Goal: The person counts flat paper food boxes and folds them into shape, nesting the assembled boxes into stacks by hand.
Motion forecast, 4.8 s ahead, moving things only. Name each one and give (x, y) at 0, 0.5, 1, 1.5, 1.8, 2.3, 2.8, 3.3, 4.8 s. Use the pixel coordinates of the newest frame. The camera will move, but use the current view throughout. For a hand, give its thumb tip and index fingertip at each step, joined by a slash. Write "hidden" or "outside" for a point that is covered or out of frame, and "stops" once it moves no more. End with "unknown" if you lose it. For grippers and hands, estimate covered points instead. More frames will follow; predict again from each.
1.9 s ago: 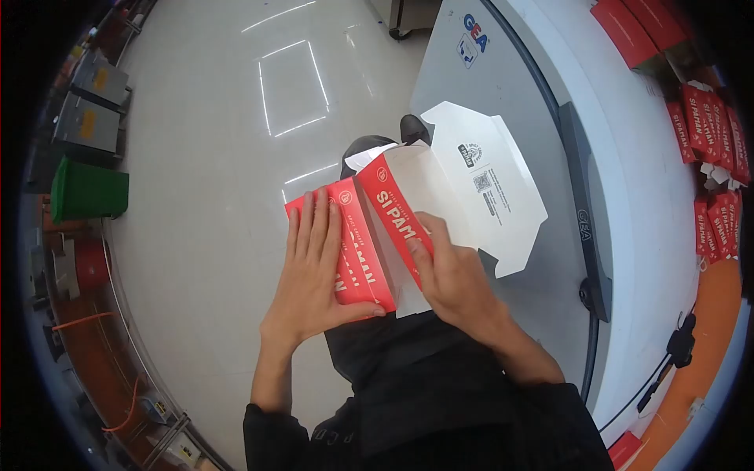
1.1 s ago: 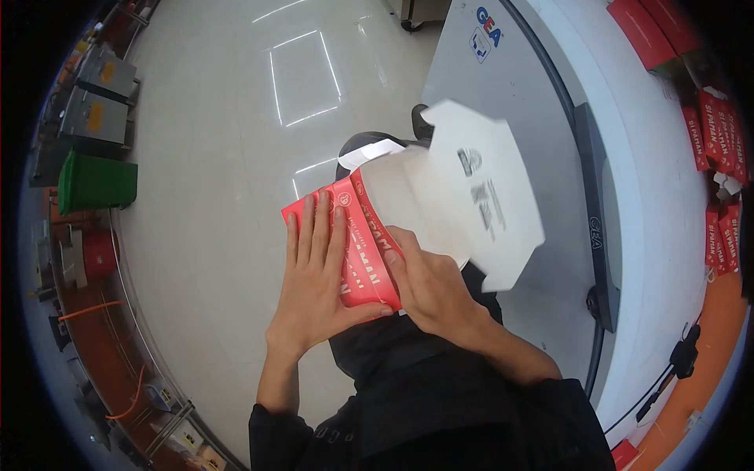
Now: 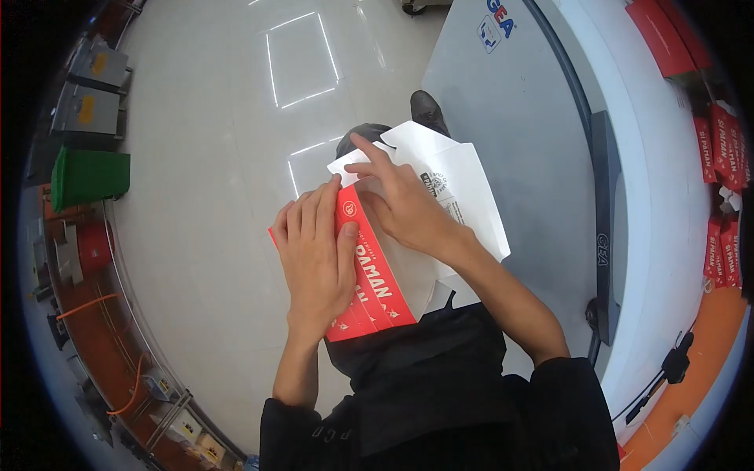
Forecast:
stack of nested red food boxes: (351, 271) (353, 274) (357, 274) (364, 274) (366, 276) (368, 278) (402, 295) stops
red and white paper food box: (395, 235) (404, 238) (400, 239) (405, 244) (405, 247) (405, 247) (389, 233) (374, 227) (375, 231)
left hand: (351, 223)/(335, 181) (361, 223)/(339, 180) (357, 222)/(340, 181) (356, 217)/(344, 190) (357, 217)/(344, 190) (357, 209)/(346, 183) (325, 276)/(300, 226) (312, 282)/(323, 255) (322, 266)/(333, 271)
right hand: (362, 197)/(356, 146) (388, 182)/(376, 176) (355, 190)/(347, 161) (446, 292)/(434, 290) (442, 289)/(439, 289) (426, 304)/(417, 301) (466, 251)/(444, 209) (448, 242)/(437, 216) (444, 214)/(437, 221)

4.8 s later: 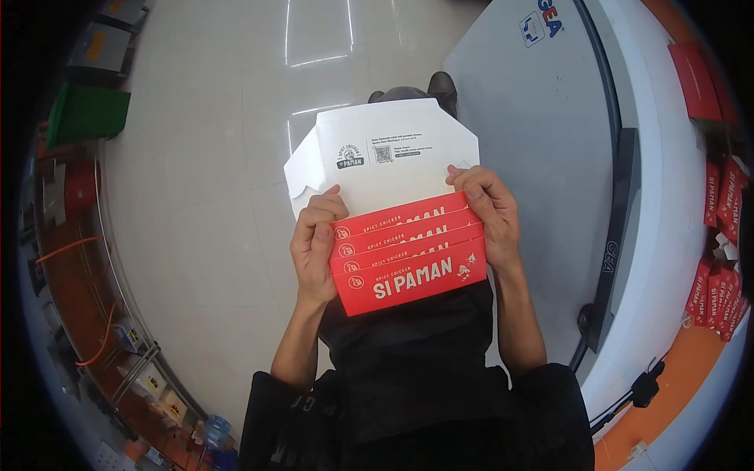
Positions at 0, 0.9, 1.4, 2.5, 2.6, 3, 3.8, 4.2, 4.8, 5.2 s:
stack of nested red food boxes: (408, 261) (379, 229) (464, 219) (465, 213) (456, 219) (415, 227) (378, 208) (380, 208) (385, 213) (407, 213)
red and white paper food box: (392, 191) (417, 177) (483, 173) (496, 173) (494, 176) (474, 193) (437, 210) hidden hidden hidden
red and white paper food box: hidden hidden hidden hidden hidden hidden hidden (492, 215) (468, 210) (471, 207)
left hand: (327, 220)/(337, 228) (339, 245)/(292, 149) (438, 212)/(383, 136) (448, 184)/(411, 120) (448, 185)/(414, 116) (409, 174)/(415, 101) (392, 244)/(404, 117) (401, 187)/(405, 122) (410, 169)/(417, 122) (424, 167)/(432, 120)
right hand: (468, 186)/(458, 192) (677, 346)/(679, 338) unknown

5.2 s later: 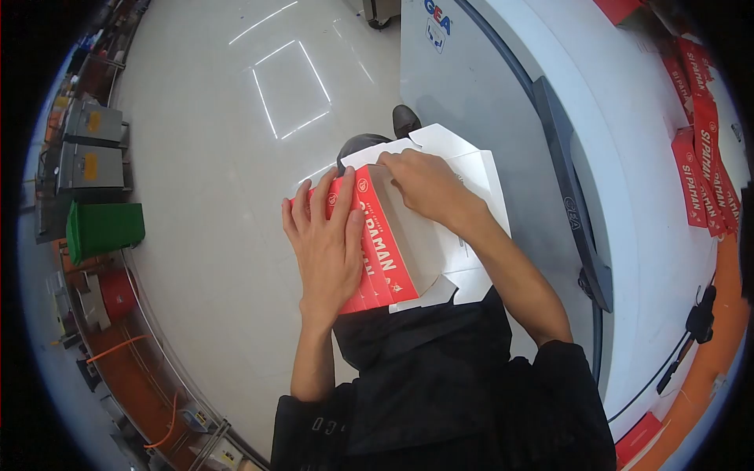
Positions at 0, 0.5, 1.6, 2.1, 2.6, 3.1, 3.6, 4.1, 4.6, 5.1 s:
stack of nested red food boxes: (356, 250) (366, 249) (364, 252) (361, 258) (372, 265) (373, 268) (375, 268) (371, 261) (378, 270) (368, 276)
red and white paper food box: (412, 226) (422, 225) (407, 223) (383, 198) (346, 208) (347, 212) (350, 212) (364, 210) (352, 218) (336, 233)
left hand: (355, 212)/(350, 174) (367, 209)/(358, 170) (357, 206)/(342, 170) (310, 227)/(295, 205) (294, 260)/(314, 236) (298, 262)/(313, 238) (301, 256)/(313, 241) (310, 276)/(318, 260) (296, 271)/(314, 263) (363, 290)/(282, 252)
right hand: (397, 184)/(385, 168) (405, 176)/(390, 161) (429, 272)/(421, 270) (433, 240)/(426, 219) (413, 212)/(399, 194) (417, 217)/(406, 201) (416, 216)/(403, 203) (574, 320)/(611, 245) (737, 226)/(739, 208) unknown

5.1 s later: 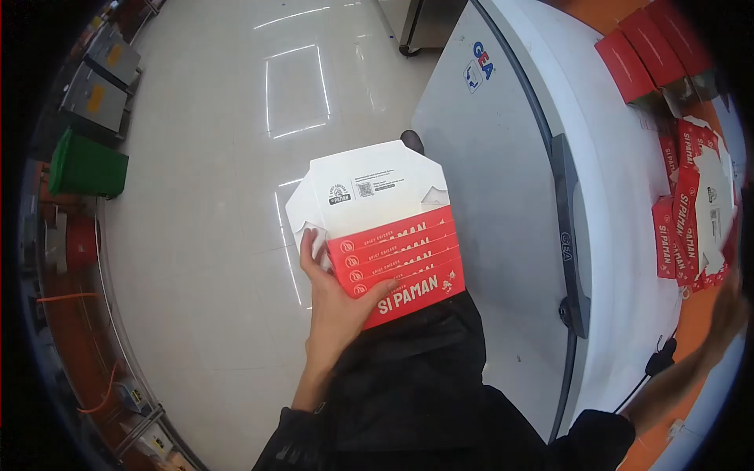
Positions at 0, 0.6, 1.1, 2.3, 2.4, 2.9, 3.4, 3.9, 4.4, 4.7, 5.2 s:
stack of nested red food boxes: (395, 265) (324, 281) (322, 280) (339, 267) (336, 266) (342, 267) (348, 265) (341, 259) (343, 257) (344, 255) (351, 255)
red and white paper food box: (379, 214) (363, 270) hidden hidden hidden hidden hidden hidden hidden hidden hidden
red and white paper food box: (671, 225) (451, 261) (398, 249) (414, 244) (411, 244) (405, 245) (410, 243) (403, 224) (407, 227) stops
left hand: (387, 278)/(306, 224) (307, 267)/(321, 206) (344, 269)/(316, 220) (377, 266)/(341, 205) (377, 268)/(341, 206) (389, 278)/(346, 206) (390, 275)/(350, 207) (363, 248)/(325, 192) (375, 256)/(334, 196) (371, 249)/(334, 194) (376, 253)/(341, 196)

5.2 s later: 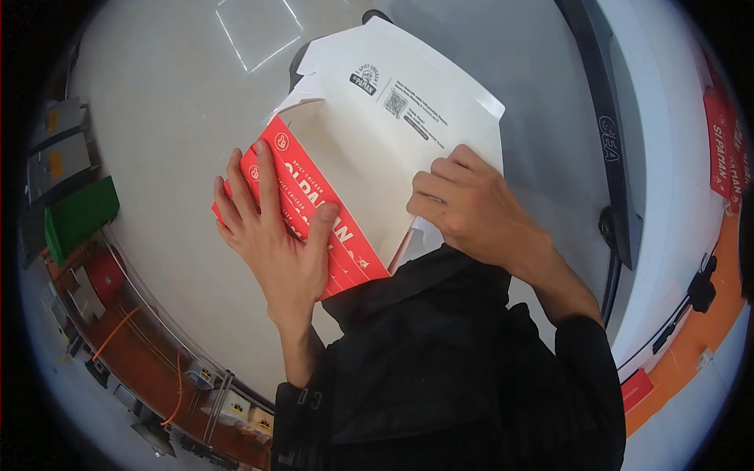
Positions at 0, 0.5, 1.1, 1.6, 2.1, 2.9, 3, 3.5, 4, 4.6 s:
stack of nested red food boxes: (300, 214) (280, 216) (296, 233) (298, 229) (287, 236) (285, 230) (289, 227) (289, 228) (282, 232) (360, 193)
red and white paper food box: (353, 165) (333, 167) (261, 148) (262, 148) (255, 150) (251, 122) (263, 115) (261, 125) (254, 132) (400, 132)
left hand: (335, 198)/(262, 145) (287, 185)/(238, 145) (216, 244)/(204, 176) (206, 226)/(228, 194) (227, 246)/(188, 174) (159, 214)/(220, 161) (183, 179)/(220, 172) (168, 176)/(206, 199) (291, 292)/(163, 194) (343, 179)/(277, 122)
right hand: (431, 209)/(428, 211) (392, 237)/(378, 233) (363, 130)/(327, 110) (358, 130)/(344, 129) (343, 190)/(361, 99) (349, 223)/(382, 91) (364, 235)/(388, 101) (381, 271)/(373, 147) unknown

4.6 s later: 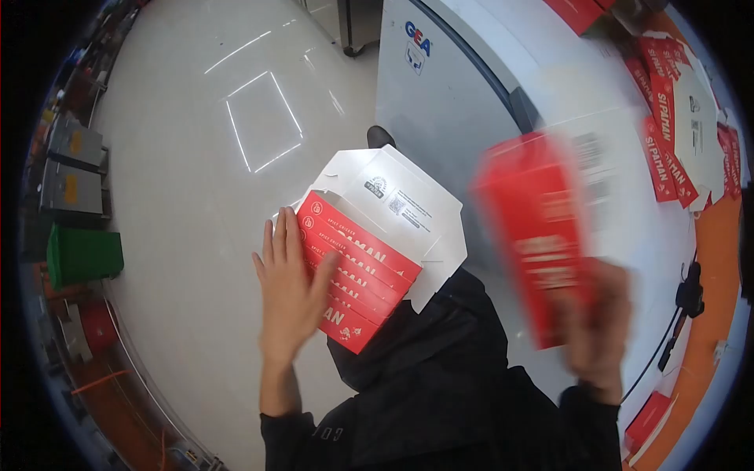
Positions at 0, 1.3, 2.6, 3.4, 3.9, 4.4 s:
stack of nested red food boxes: (351, 271) (354, 284) (351, 289) (359, 286) (363, 284) (373, 292)
red and white paper food box: (554, 230) (412, 249) (422, 254) (426, 256) (423, 257) (420, 258)
left hand: (338, 259)/(291, 212) (366, 235)/(355, 212) (382, 239)/(368, 215) (389, 236)/(373, 215) (390, 236)/(376, 208) (370, 229)/(355, 214)
right hand: (573, 284)/(599, 251) (397, 210)/(389, 188) (387, 220)/(382, 211) (402, 219)/(391, 215) (371, 212)/(369, 206) (446, 280)/(423, 265)

